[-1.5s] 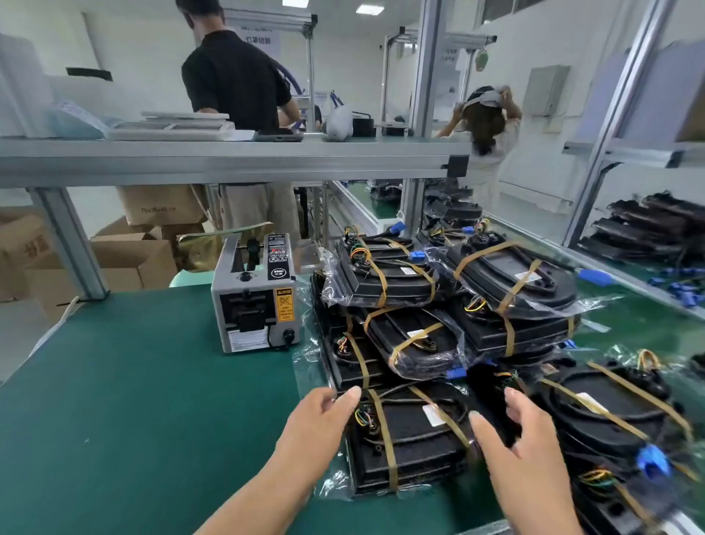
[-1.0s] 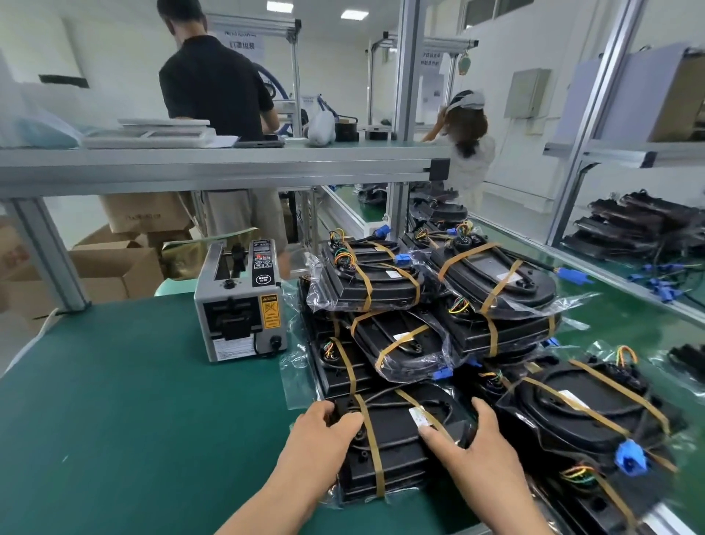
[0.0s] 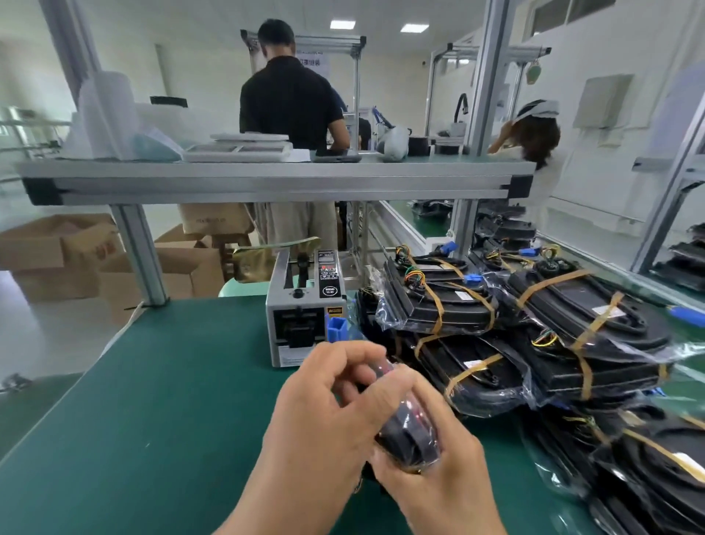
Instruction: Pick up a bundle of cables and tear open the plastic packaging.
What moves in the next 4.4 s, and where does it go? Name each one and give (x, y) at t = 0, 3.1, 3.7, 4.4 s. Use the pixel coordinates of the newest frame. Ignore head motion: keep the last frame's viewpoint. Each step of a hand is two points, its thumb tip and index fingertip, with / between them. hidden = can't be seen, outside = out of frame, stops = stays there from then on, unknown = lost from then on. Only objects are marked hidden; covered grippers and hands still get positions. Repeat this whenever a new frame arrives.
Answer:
black plastic-wrapped unit with cable and tan bands: (397, 425) (384, 399) (381, 412) (377, 411)
left hand: (421, 385)/(394, 350) (318, 318)/(302, 335) (386, 374)/(376, 389) (375, 375)/(366, 387)

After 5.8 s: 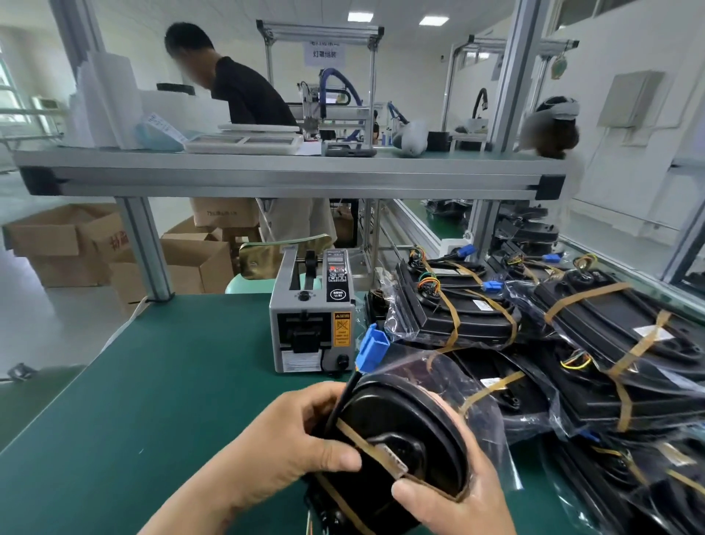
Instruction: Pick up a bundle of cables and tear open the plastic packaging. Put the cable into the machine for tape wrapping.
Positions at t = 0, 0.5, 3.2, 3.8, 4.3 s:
black plastic-wrapped unit with cable and tan bands: (391, 452) (376, 458) hidden (363, 472) (363, 480)
left hand: (374, 463)/(376, 392) (364, 483)/(370, 407) unknown
right hand: (377, 499)/(391, 391) (411, 428)/(385, 410) unknown

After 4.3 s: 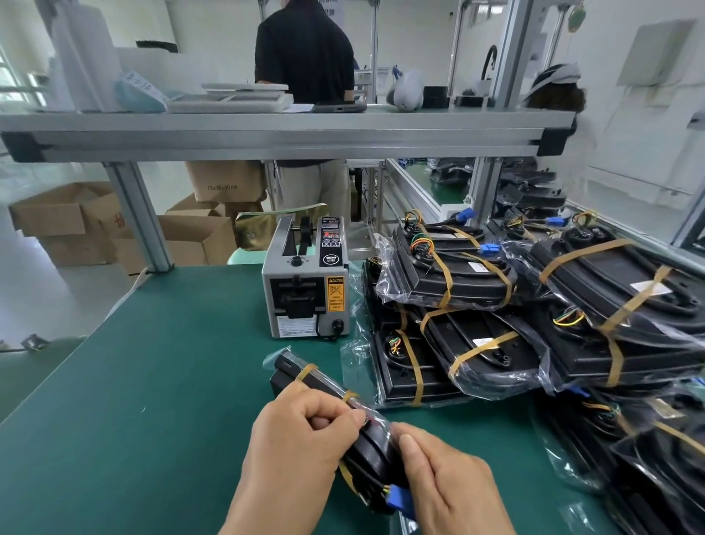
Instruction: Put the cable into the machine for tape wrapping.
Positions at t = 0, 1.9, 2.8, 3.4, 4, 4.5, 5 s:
black plastic-wrapped unit with cable and tan bands: (347, 430) (331, 398) (358, 387) (353, 388) (355, 386) (354, 386) (350, 390)
left hand: (366, 410)/(362, 425) (326, 393)/(325, 397) (304, 294)/(297, 297) (320, 339)/(317, 352) (329, 339)/(329, 351) (330, 340)/(330, 342) (325, 342)/(306, 341)
right hand: (391, 437)/(382, 411) (324, 413)/(333, 329) (337, 394)/(350, 336) (338, 410)/(344, 349) (338, 412)/(340, 358) stops

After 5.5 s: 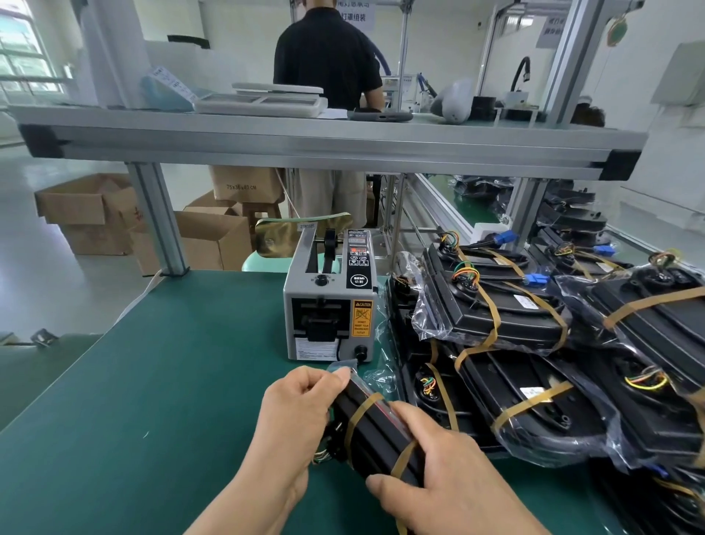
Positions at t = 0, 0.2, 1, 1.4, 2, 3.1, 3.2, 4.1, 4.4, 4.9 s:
black plastic-wrapped unit with cable and tan bands: (380, 443) (385, 456) (419, 410) (426, 406) (425, 435) (416, 435) (414, 434) (406, 435) (412, 430) (403, 413)
left hand: (345, 368)/(338, 393) (346, 364)/(344, 389) (318, 315)/(321, 322) (318, 316)/(309, 317) (408, 358)/(401, 370) (394, 370)/(395, 379) (399, 367)/(388, 371) (407, 398)/(354, 366) (376, 371)/(334, 335) (375, 450)/(383, 371)
right hand: (360, 481)/(364, 401) (331, 454)/(369, 415) (403, 404)/(424, 359) (401, 435)/(431, 378) (409, 464)/(417, 384) (399, 473)/(406, 390) (399, 472)/(404, 389) (394, 485)/(397, 399) (406, 475)/(411, 387) (458, 496)/(442, 395)

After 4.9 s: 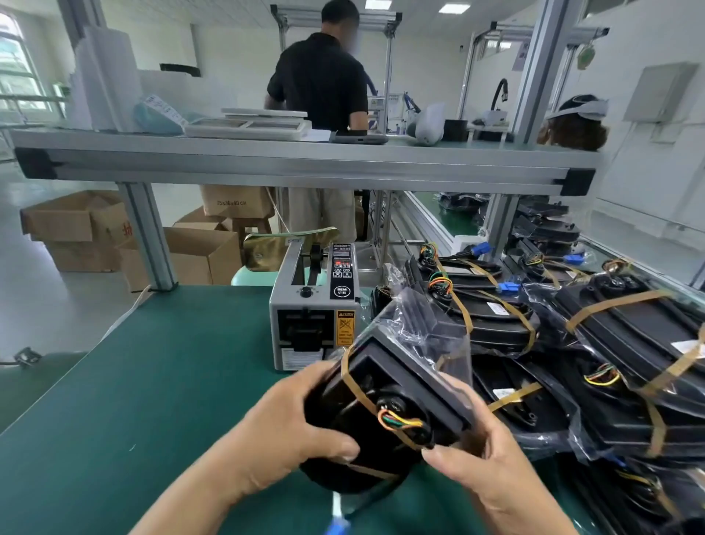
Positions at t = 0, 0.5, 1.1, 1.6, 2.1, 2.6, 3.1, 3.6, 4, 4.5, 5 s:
black plastic-wrapped unit with cable and tan bands: (380, 414) (360, 450) (346, 447) (350, 449) (348, 453) (348, 457) (347, 465) (351, 460) (352, 461) (348, 459) (343, 453)
left hand: (355, 450)/(362, 375) (339, 459)/(366, 394) (304, 333)/(309, 340) (308, 329)/(305, 329) (315, 332)/(312, 348) (394, 455)/(391, 466) (389, 454)/(388, 466) (398, 460)/(369, 444) (378, 439)/(364, 428) (386, 471)/(358, 435) (302, 410)/(317, 378)
right hand: (429, 488)/(416, 395) (415, 459)/(400, 422) (402, 495)/(404, 440) (394, 512)/(390, 458) (386, 504)/(392, 454) (382, 507)/(388, 464) (379, 512)/(385, 467) (377, 509)/(384, 466) (381, 511)/(389, 467) (378, 522)/(381, 445) (372, 498)/(363, 432)

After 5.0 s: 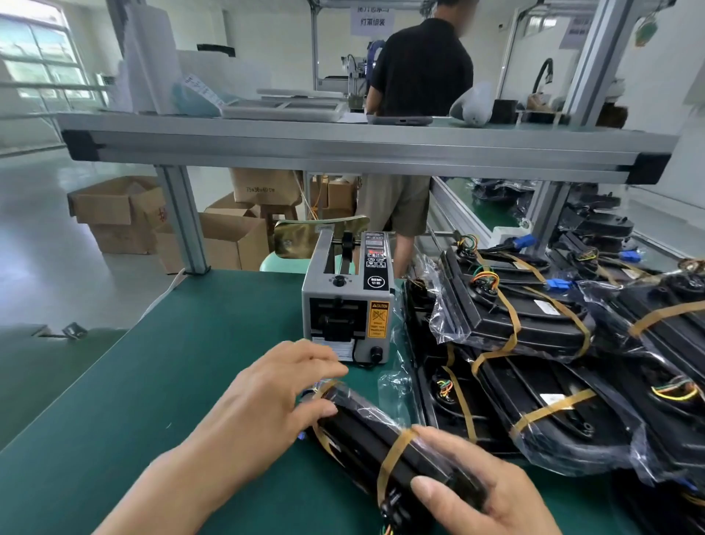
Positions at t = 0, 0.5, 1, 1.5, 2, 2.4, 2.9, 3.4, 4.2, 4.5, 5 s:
black plastic-wrapped unit with cable and tan bands: (380, 452) (375, 454) (401, 443) (401, 444) (401, 450) (398, 455) (398, 459) (398, 459) stops
left hand: (336, 403)/(352, 371) (339, 372)/(344, 386) (332, 321)/(338, 325) (341, 320)/(338, 318) (365, 371)/(359, 392) (366, 390)/(362, 406) (367, 389)/(366, 403) (372, 385)/(362, 400) (372, 401)/(347, 390) (367, 383)/(350, 383) (360, 443)/(349, 361)
right hand: (414, 504)/(402, 432) (346, 419)/(372, 400) (388, 365)/(407, 389) (383, 365)/(401, 390) (380, 367)/(396, 394) (377, 367)/(387, 395) (375, 369)/(388, 395) (374, 370)/(388, 394) (375, 369)/(390, 395) (350, 390)/(396, 390) (362, 412)/(361, 412)

